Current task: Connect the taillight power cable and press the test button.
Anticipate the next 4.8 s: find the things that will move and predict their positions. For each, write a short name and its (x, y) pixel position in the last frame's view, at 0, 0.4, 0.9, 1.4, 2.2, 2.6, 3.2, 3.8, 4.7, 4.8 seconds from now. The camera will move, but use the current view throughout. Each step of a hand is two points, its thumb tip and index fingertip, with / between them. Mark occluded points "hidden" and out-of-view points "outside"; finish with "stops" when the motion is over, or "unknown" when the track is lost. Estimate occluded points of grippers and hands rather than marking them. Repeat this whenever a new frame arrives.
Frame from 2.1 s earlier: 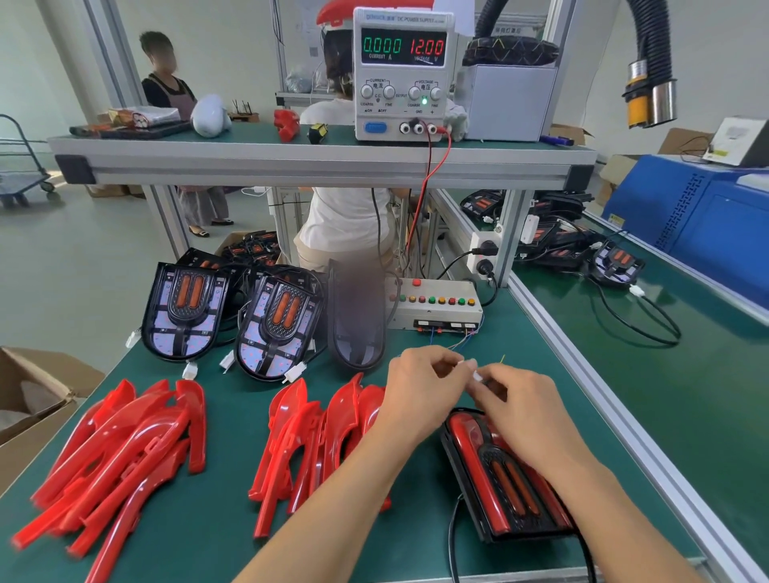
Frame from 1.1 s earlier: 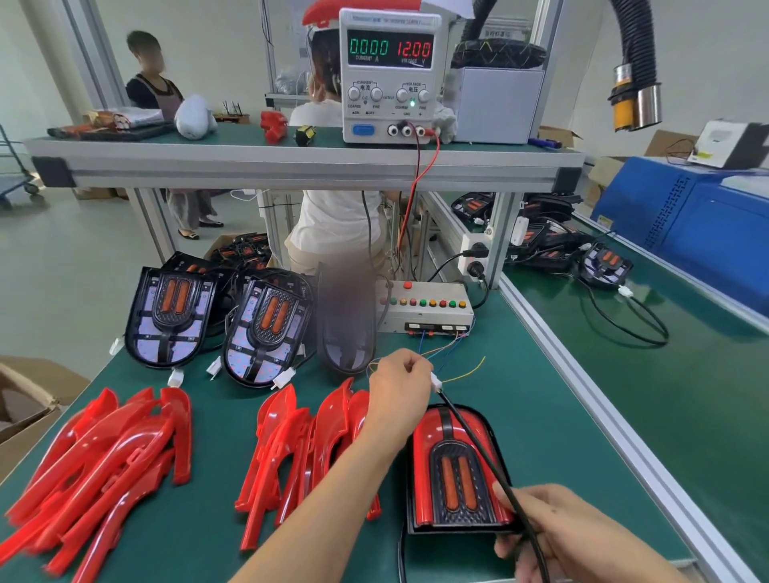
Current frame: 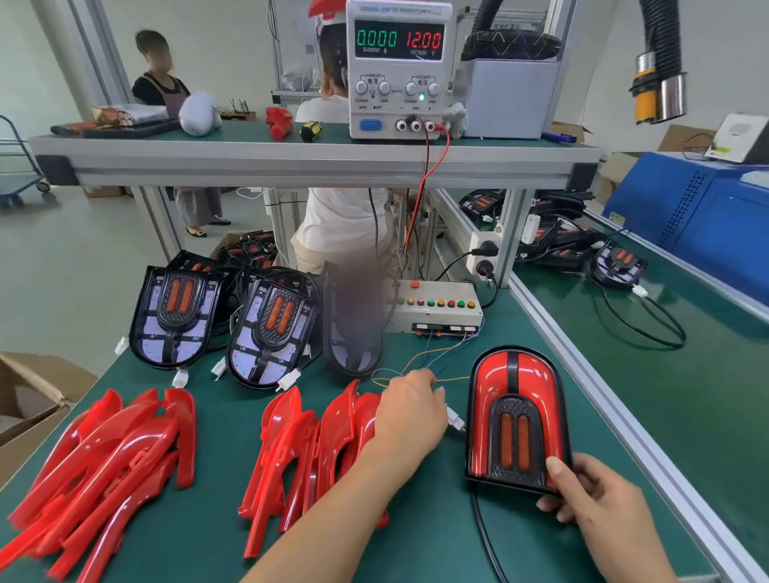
left hand: (435, 383)/(430, 386) (423, 338)/(420, 329) (423, 331)/(407, 299) (422, 328)/(407, 302) (418, 334)/(410, 305) (416, 333)/(409, 306) (414, 336)/(408, 301) (417, 334)/(405, 305) (426, 338)/(423, 309) (434, 340)/(435, 307)

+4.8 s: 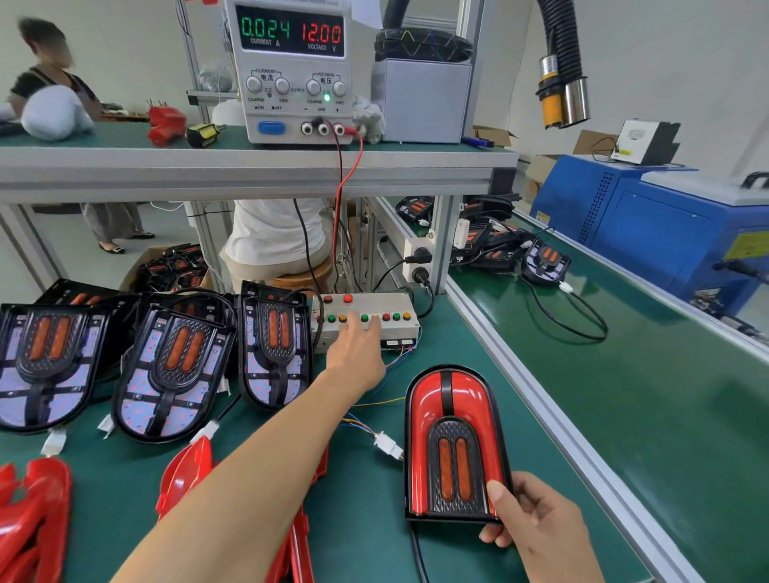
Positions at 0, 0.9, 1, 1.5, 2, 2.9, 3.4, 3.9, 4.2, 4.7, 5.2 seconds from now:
assembled red and black taillight with cable: (454, 445) (456, 443) (455, 443) (456, 443) (463, 440) (479, 460) (497, 466) (498, 467) (526, 475) (489, 466) (524, 449)
white test connector with colored wires: (383, 442) (383, 442) (383, 442) (383, 442) (383, 442) (380, 445) (371, 447) (366, 453) (358, 458) (368, 452) (368, 452)
left hand: (370, 359)/(369, 322) (375, 353)/(392, 314) (375, 356)/(391, 314) (376, 356)/(392, 316) (385, 402)/(403, 404) (370, 440)/(385, 432) (359, 439)/(366, 438) (340, 445)/(366, 436) (341, 455)/(359, 432) (428, 514)/(418, 490) (427, 485)/(418, 476)
right hand: (485, 493)/(482, 492) (485, 492)/(481, 488) (485, 492)/(482, 490) (486, 492)/(482, 490) (493, 485)/(487, 486) (494, 458)/(513, 446) (372, 442)/(388, 455) (374, 461)/(383, 460) (401, 449)/(412, 432) (512, 492)/(525, 512) (547, 490)/(525, 505)

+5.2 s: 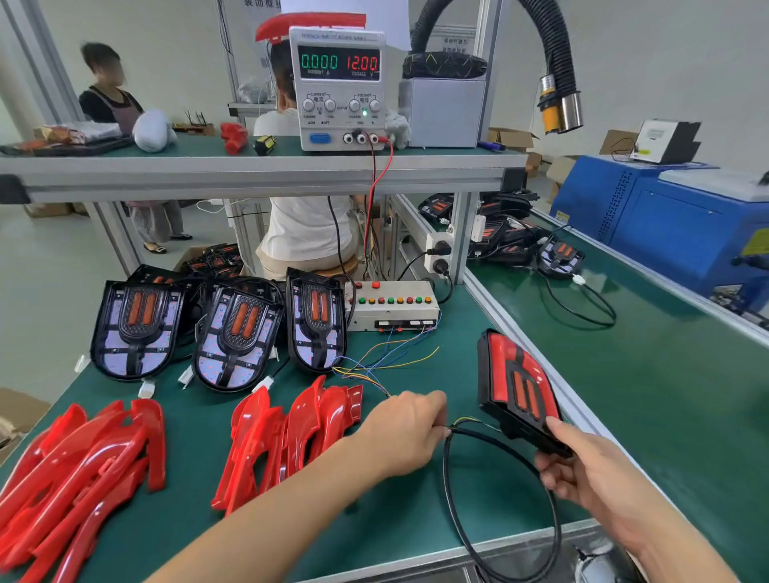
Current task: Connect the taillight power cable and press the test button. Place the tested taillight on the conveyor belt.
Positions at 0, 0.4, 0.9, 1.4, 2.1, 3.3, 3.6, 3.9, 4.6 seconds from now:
assembled red and black taillight with cable: (521, 391) (529, 404) (513, 412) (550, 407) (712, 391) (671, 404) (611, 394) stops
left hand: (444, 424)/(437, 418) (430, 401)/(428, 408) (462, 427)/(463, 424) (487, 376)/(519, 396) (485, 401)/(509, 417) (438, 480)/(461, 492) (371, 500)/(398, 498) (292, 405)/(298, 406) (292, 332)/(281, 347)
right hand: (541, 426)/(525, 444) (554, 453)/(537, 445) (514, 468)/(502, 465) (533, 451)/(528, 437) (695, 405)/(704, 428) (693, 405)/(697, 459) (550, 428)/(554, 433) (412, 466)/(418, 482) (412, 479)/(418, 489)

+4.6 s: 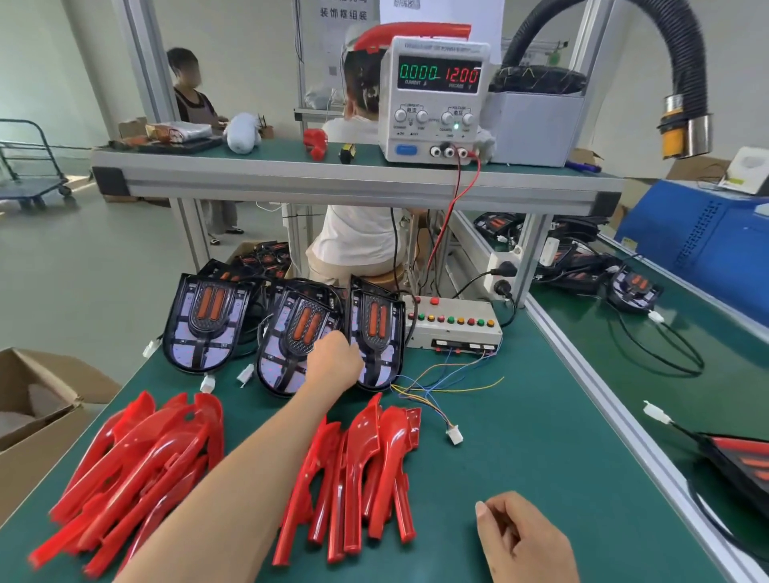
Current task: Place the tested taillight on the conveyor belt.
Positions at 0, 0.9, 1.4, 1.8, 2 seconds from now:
black taillight base with LED board: (375, 333) (369, 284) (364, 337) (367, 350) (379, 346)
left hand: (352, 343)/(341, 358) (338, 290)/(327, 315) (325, 320)/(306, 346) (321, 331)/(326, 334) (336, 315)/(358, 302)
right hand: (475, 523)/(487, 539) (451, 339)/(433, 348) (398, 309)/(385, 312) (416, 329)/(395, 293) (437, 316)/(406, 286)

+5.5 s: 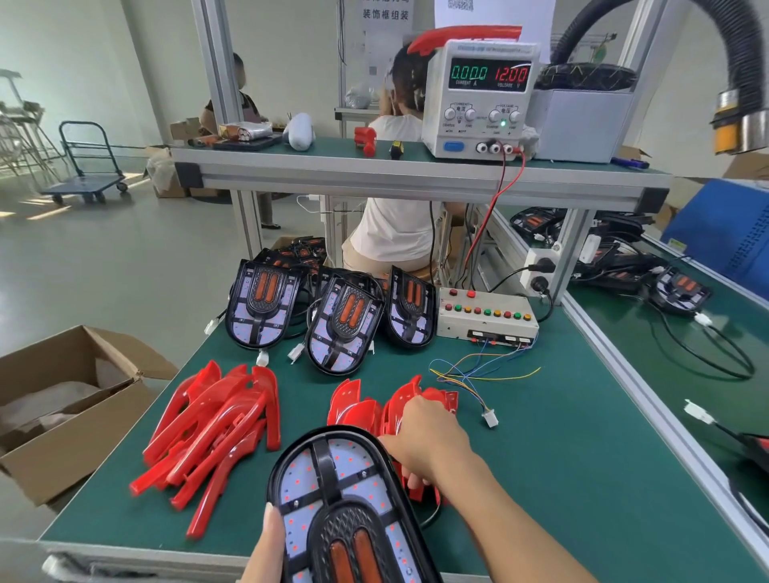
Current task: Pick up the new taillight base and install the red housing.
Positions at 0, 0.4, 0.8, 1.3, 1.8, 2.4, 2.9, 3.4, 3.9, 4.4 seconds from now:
black taillight base with LED board: hidden hidden hidden (514, 431) (514, 438) (518, 449) (513, 447) (511, 449) (533, 455) (549, 487)
curved red housing piece: hidden hidden hidden (599, 375) (552, 396) (534, 409) (527, 407) (530, 416) (542, 411) (553, 438)

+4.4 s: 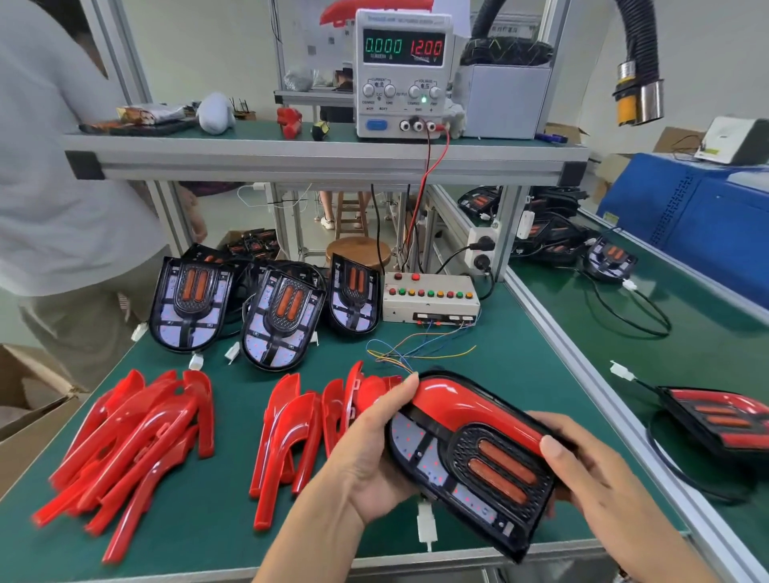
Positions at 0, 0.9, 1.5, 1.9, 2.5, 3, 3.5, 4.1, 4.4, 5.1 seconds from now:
black taillight base with LED board: (475, 460) (483, 455) (481, 455) (480, 453) (486, 466) (515, 436) (475, 434) stops
curved red housing piece: (487, 411) (490, 407) (488, 406) (480, 403) (500, 423) (549, 419) (505, 415) stops
curved red housing piece: (148, 488) (148, 488) (148, 488) (148, 488) (148, 488) (148, 488) (148, 488) (146, 468) (148, 466) (189, 405)
left hand: (434, 388)/(454, 406) (425, 386)/(449, 413) (422, 383)/(444, 406) (442, 406)/(446, 403) (415, 344)/(464, 392) (429, 354)/(465, 374) (294, 424)/(296, 427) (163, 460)/(140, 457) (158, 448)/(147, 454) (180, 413)/(183, 416)
right hand: (542, 436)/(517, 421) (547, 421)/(518, 412) (540, 415)/(519, 412) (545, 410)/(521, 403) (542, 465)/(515, 452) (535, 476)/(516, 467) (499, 458)/(489, 459) (495, 460)/(490, 464) (495, 459)/(490, 465) (496, 469)/(489, 467)

